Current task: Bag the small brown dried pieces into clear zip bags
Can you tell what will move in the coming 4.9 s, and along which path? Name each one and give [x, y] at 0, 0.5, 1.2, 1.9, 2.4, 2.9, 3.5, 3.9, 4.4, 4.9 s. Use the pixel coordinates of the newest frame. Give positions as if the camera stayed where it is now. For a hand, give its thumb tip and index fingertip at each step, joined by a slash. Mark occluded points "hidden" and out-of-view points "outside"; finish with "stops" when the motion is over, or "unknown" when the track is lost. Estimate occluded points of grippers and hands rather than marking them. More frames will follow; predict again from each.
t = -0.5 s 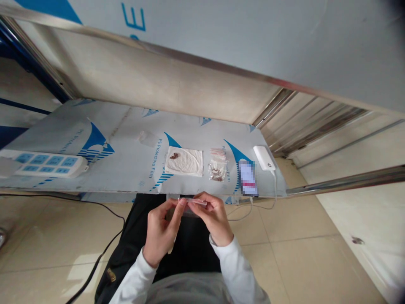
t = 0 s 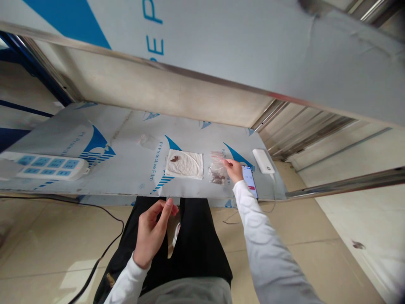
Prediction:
small clear zip bag: [149, 142] [149, 142] [159, 155] [172, 186] [169, 193] [173, 188] [176, 196] [175, 201] [160, 196] [159, 198]
left hand: [172, 205]/[174, 214] [156, 153]/[150, 148] [158, 165]/[157, 161] [173, 196]/[173, 196] [177, 201]/[178, 202] [177, 209]/[182, 207] [173, 203]/[174, 208] [177, 204]/[174, 210] [170, 192]/[166, 187] [168, 194]/[165, 188]
right hand: [223, 159]/[222, 161] [219, 191]/[225, 182] [198, 196]/[191, 191] [179, 201]/[171, 187] [179, 200]/[172, 199] [178, 191]/[173, 200] [185, 196]/[181, 184] [184, 194]/[175, 185] [181, 161]/[180, 157] [176, 159]/[173, 160]

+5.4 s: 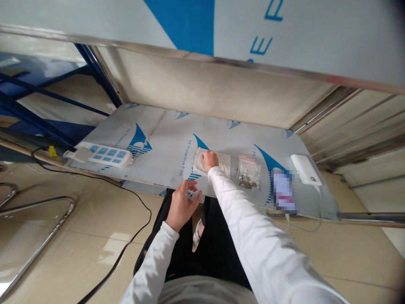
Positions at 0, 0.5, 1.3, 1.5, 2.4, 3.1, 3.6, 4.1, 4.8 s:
small clear zip bag: [192, 195] [194, 194] hidden hidden [225, 222] [226, 244] [233, 247] [229, 244] [226, 237]
left hand: [199, 191]/[197, 185] [202, 190]/[198, 184] [225, 202]/[226, 193] [226, 210]/[225, 200] [235, 236]/[225, 204] [226, 244]/[223, 245] [214, 245]/[214, 240] [218, 242]/[214, 240] [225, 233]/[225, 227]
right hand: [205, 157]/[202, 157] [206, 157]/[204, 156] [219, 200]/[211, 197] [219, 206]/[210, 208] [231, 229]/[229, 230] [242, 238]/[232, 229] [240, 255]/[236, 242] [237, 246]/[231, 237] [235, 237]/[237, 244]

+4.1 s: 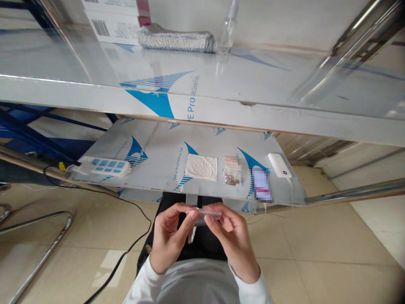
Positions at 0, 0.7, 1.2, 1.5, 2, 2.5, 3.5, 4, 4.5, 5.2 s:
small clear zip bag: [204, 216] [203, 214] [209, 200] [209, 191] [231, 169] [227, 166] hidden hidden hidden hidden
stack of filled clear zip bags: [232, 171] [232, 171] [232, 171] [232, 171] [232, 171] [232, 171] [232, 164] [221, 158] [160, 161] [160, 165]
left hand: [196, 216]/[195, 216] [202, 212]/[203, 209] [207, 196]/[209, 196] [204, 180]/[206, 190] [198, 189]/[200, 194] [193, 190]/[195, 194] [230, 158]/[233, 162] [218, 160]/[218, 161] [151, 160]/[148, 158] [150, 169]/[140, 164]
right hand: [207, 216]/[206, 213] [209, 213]/[210, 218] [212, 195]/[210, 198] [213, 187]/[209, 187] [234, 164]/[237, 162] [228, 166]/[222, 155] [233, 161]/[232, 155] [222, 179]/[218, 165] [213, 199]/[209, 193] [212, 204]/[208, 199]

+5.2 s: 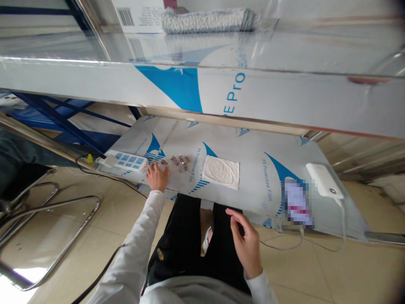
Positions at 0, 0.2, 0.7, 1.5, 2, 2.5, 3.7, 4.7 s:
small clear zip bag: [162, 163] [160, 166] [173, 166] [207, 224] [213, 217] [212, 185] [216, 205] [218, 206]
left hand: [167, 168]/[158, 162] [159, 170]/[159, 167] [166, 178]/[165, 175] [206, 214]/[206, 219] [211, 213]/[211, 212] [215, 179]/[210, 189] [219, 204]/[217, 213] [211, 205]/[210, 213]
right hand: [233, 220]/[229, 212] [224, 217]/[220, 211] [178, 178]/[187, 159] [213, 223]/[203, 217] [212, 225]/[212, 210] [211, 187]/[208, 189] [218, 205]/[217, 204] [227, 205]/[220, 203]

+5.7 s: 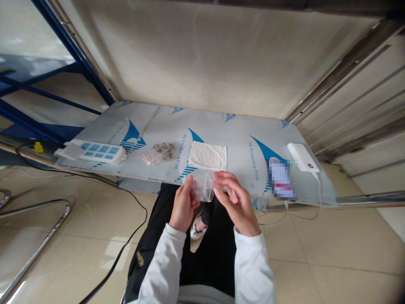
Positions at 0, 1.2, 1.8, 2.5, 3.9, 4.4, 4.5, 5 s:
small clear zip bag: [203, 187] [210, 155] [201, 153] [237, 152] hidden [244, 155] stops
small clear zip bag: hidden hidden hidden hidden hidden [145, 147] [135, 146] [178, 174]
left hand: [194, 176]/[195, 189] [173, 175]/[181, 183] [172, 179]/[177, 184] [178, 179]/[180, 183] [164, 179]/[169, 182] [154, 180]/[160, 185] [149, 177]/[157, 182] [186, 173]/[187, 176]
right hand: [215, 190]/[212, 182] [215, 161]/[215, 153] [205, 159]/[205, 156] [232, 153]/[242, 143] [225, 145]/[233, 137] [148, 149]/[148, 152] [151, 144]/[148, 144] [194, 182]/[187, 173]

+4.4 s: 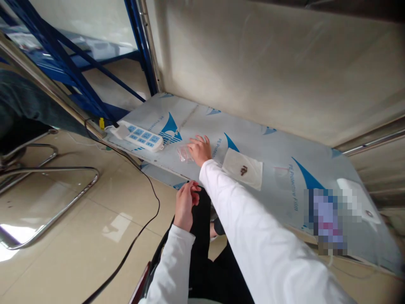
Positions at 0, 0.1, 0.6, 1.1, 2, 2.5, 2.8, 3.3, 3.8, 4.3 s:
small clear zip bag: [197, 146] [199, 146] [232, 186] [253, 203] [256, 199] [259, 201] [255, 170] [246, 165] [292, 172] [294, 184]
left hand: [195, 180]/[197, 186] [192, 176]/[195, 182] [238, 186]/[234, 188] [263, 215]/[256, 215] [261, 204]/[255, 209] [256, 197]/[247, 202] [241, 186]/[234, 194] [225, 185]/[222, 192] [224, 185]/[220, 191] [216, 183]/[213, 191]
right hand: [188, 146]/[186, 148] [195, 143]/[191, 141] [244, 197]/[239, 185] [267, 207]/[253, 209] [267, 221]/[272, 192] [253, 204]/[255, 190] [255, 175]/[251, 165] [248, 165]/[243, 166] [282, 171]/[302, 161] [208, 147]/[211, 145]

